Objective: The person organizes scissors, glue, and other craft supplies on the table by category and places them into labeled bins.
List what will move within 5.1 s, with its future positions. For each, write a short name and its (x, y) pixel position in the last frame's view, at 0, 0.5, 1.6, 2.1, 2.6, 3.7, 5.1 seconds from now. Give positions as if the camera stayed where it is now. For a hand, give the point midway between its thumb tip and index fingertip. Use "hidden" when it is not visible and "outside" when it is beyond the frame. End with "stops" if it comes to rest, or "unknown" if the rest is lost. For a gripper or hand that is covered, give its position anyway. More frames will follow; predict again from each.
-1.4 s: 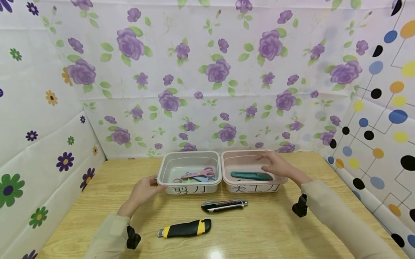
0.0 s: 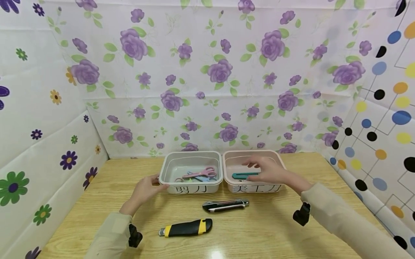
black and silver utility knife: (226, 206) (226, 206) (226, 206) (226, 206) (226, 207) (230, 205) (243, 169)
right hand: (241, 171) (230, 186) (228, 204) (229, 205) (230, 205) (235, 201) (249, 167)

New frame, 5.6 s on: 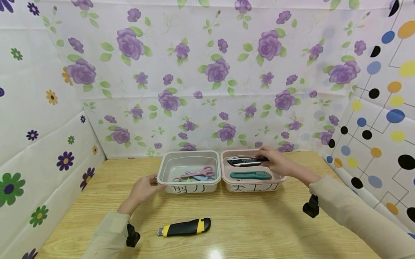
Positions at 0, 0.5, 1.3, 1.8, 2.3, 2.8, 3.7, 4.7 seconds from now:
black and silver utility knife: (248, 161) (249, 164) (249, 169) (250, 172) (249, 173) (248, 175) (245, 177) (245, 177)
right hand: (253, 160) (254, 161) (255, 165) (255, 169) (254, 169) (253, 170) (249, 163) (229, 171)

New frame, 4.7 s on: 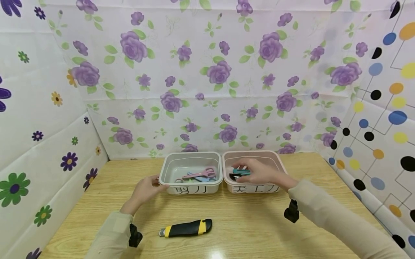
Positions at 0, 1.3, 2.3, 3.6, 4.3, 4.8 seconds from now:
yellow and black utility knife: (186, 229) (186, 229) (186, 228) (188, 228) (199, 212) (208, 199)
right hand: (230, 172) (196, 215) (195, 226) (199, 223) (208, 209) (217, 196)

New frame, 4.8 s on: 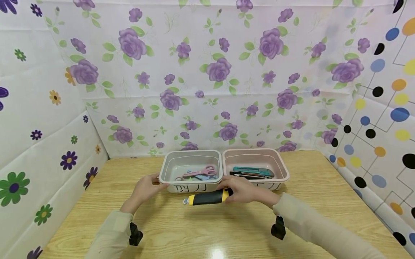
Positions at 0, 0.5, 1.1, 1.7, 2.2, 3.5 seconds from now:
yellow and black utility knife: (208, 198) (222, 183) (241, 168) (252, 162) (255, 163) (252, 171)
right hand: (217, 194) (230, 181) (247, 167) (259, 160) (262, 161) (259, 167)

